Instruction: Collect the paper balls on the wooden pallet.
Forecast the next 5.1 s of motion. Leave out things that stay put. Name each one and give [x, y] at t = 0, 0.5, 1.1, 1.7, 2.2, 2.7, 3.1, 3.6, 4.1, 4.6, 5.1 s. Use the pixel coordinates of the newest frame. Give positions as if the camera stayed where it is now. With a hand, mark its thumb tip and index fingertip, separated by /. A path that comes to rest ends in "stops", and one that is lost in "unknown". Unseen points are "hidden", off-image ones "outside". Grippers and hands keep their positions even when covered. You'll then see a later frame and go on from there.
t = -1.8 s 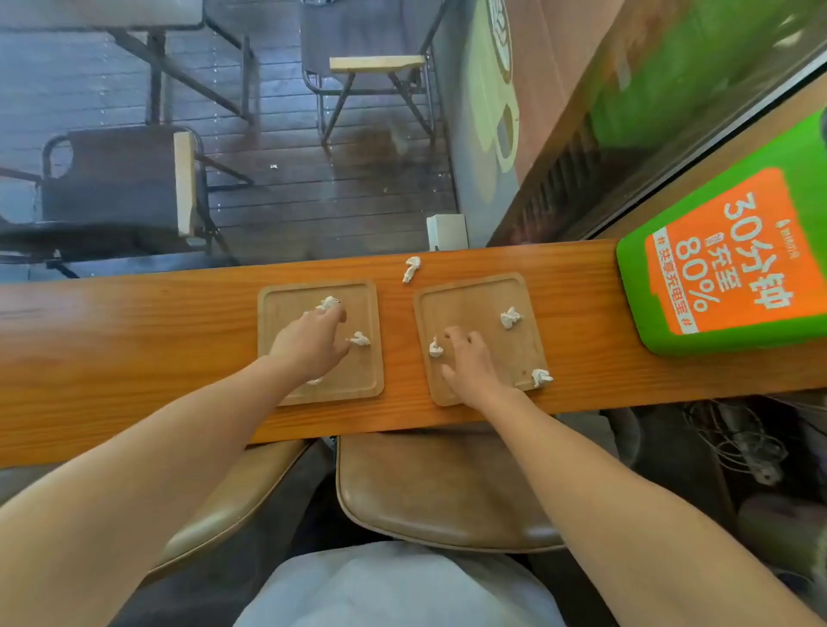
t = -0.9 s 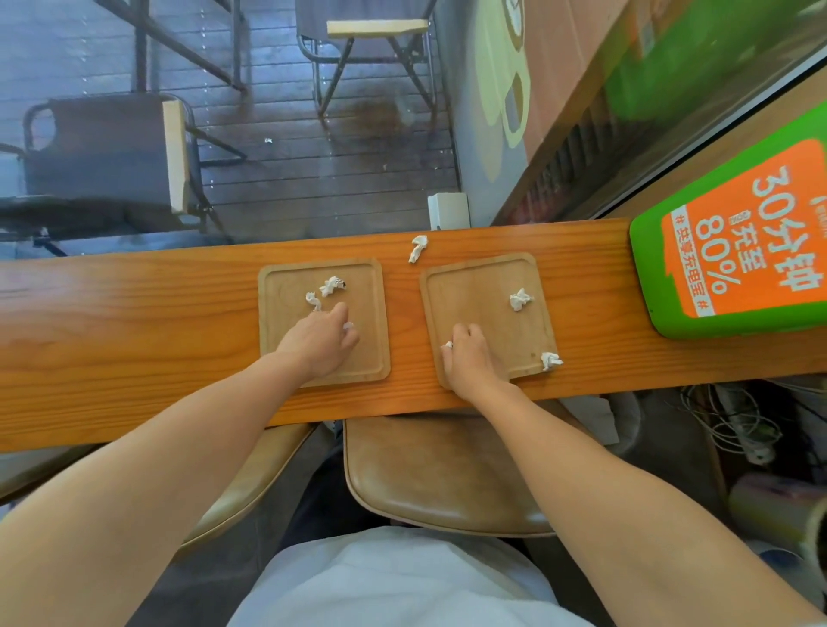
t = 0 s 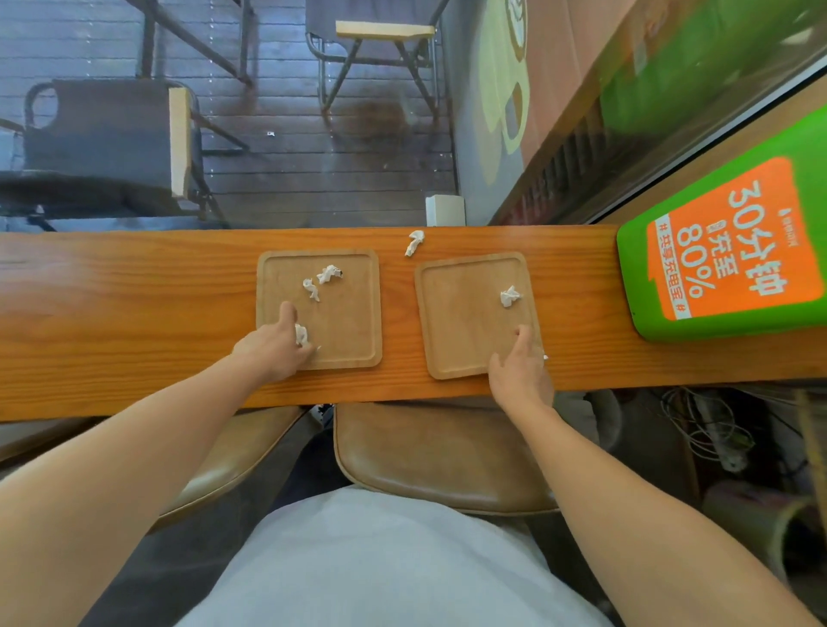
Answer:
crumpled white paper ball: [301, 335] [317, 341] hidden hidden hidden hidden hidden hidden hidden hidden hidden
crumpled white paper ball: [544, 357] [544, 357] [512, 358] hidden hidden hidden hidden hidden hidden hidden hidden
crumpled white paper ball: [509, 297] [509, 297] [509, 297] [509, 297] [509, 297] [508, 294] [508, 307] [498, 324] hidden hidden hidden
left hand: [314, 342]/[294, 325] [315, 343]/[304, 339] [314, 328]/[308, 344] [316, 323]/[326, 326] [320, 284]/[302, 270] [328, 291]/[311, 284] [324, 299]/[306, 306] [317, 332]/[310, 332] [311, 326]/[307, 348] [317, 303]/[316, 307] [331, 275]/[317, 265]
right hand: [499, 353]/[519, 330] [523, 366]/[547, 354] [507, 352]/[508, 358] [517, 357]/[503, 356] [507, 316]/[521, 294] [505, 301]/[514, 291] [508, 313]/[512, 319] [497, 326]/[500, 337] [497, 322]/[492, 340] [468, 281]/[457, 261] [423, 249]/[413, 227]

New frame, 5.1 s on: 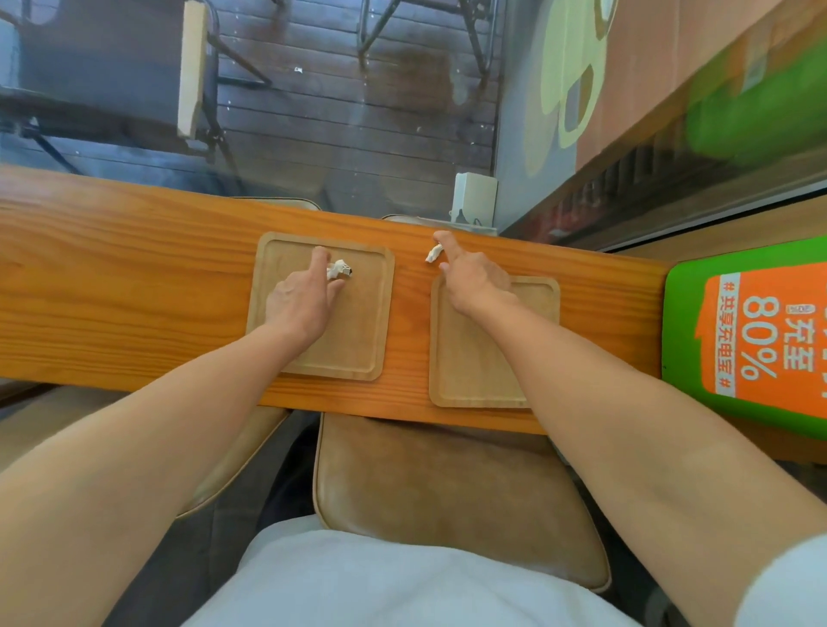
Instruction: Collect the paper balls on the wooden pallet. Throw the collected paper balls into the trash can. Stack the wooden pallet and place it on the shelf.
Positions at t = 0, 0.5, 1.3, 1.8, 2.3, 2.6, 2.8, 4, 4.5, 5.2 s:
crumpled white paper ball: [435, 252] [438, 263] hidden hidden outside outside outside hidden hidden hidden
left hand: [339, 274]/[325, 259] [330, 271]/[323, 277] [344, 330]/[344, 352] [424, 416]/[392, 431] outside/[581, 622] outside outside [573, 459]/[577, 448] [693, 575]/[683, 549] [468, 398]/[450, 370]
right hand: [448, 260]/[440, 230] [448, 258]/[444, 262] [478, 305]/[483, 334] [554, 453]/[556, 487] outside outside outside [628, 482]/[618, 480] [736, 570]/[732, 587] [565, 418]/[564, 417]

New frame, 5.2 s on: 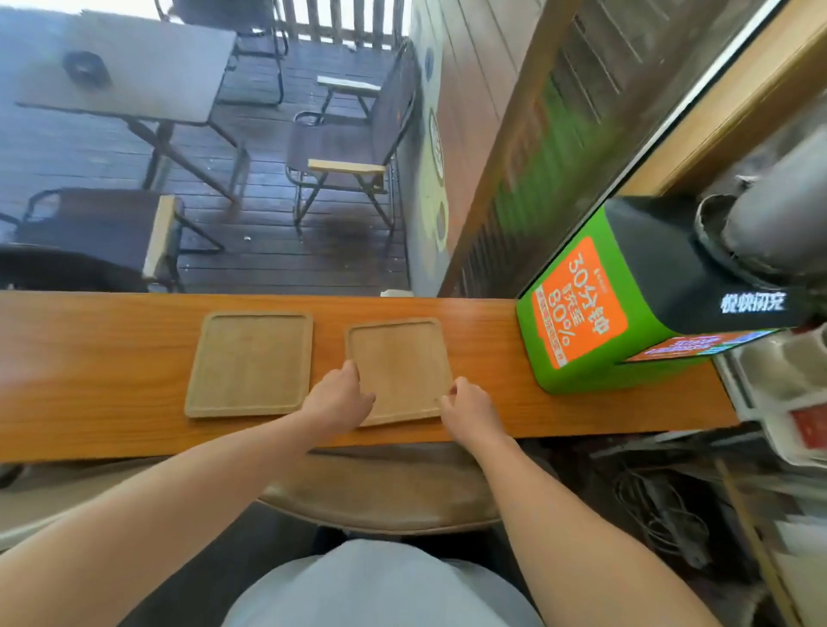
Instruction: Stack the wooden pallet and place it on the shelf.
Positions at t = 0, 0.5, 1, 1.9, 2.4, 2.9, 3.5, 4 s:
square wooden tray: [399, 371] [400, 369] [369, 363] [254, 358] [253, 363] [269, 342] [472, 429] outside
square wooden tray: [251, 365] [251, 365] [251, 365] [257, 370] [261, 373] [279, 351] [491, 497] outside
left hand: [371, 392]/[357, 378] [373, 369]/[343, 377] [325, 340]/[324, 352] [203, 351]/[194, 363] [205, 344]/[195, 367] [222, 322]/[226, 334] [443, 370]/[427, 388] outside/[744, 600]
right hand: [446, 392]/[450, 397] [441, 374]/[464, 364] [410, 362]/[419, 378] [301, 357]/[307, 367] [278, 345]/[316, 369] [288, 339]/[312, 350] [541, 460]/[519, 468] outside

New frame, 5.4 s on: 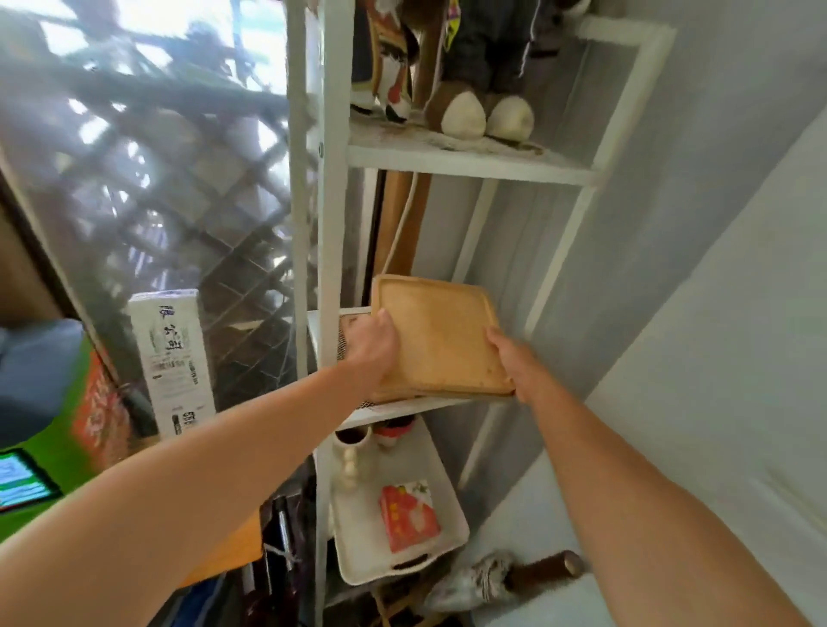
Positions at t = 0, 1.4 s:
square wooden tray: [438, 336] [410, 342]
left hand: [379, 310]/[382, 327] [384, 357]/[359, 343]
right hand: [485, 326]/[481, 344] [437, 338]/[448, 336]

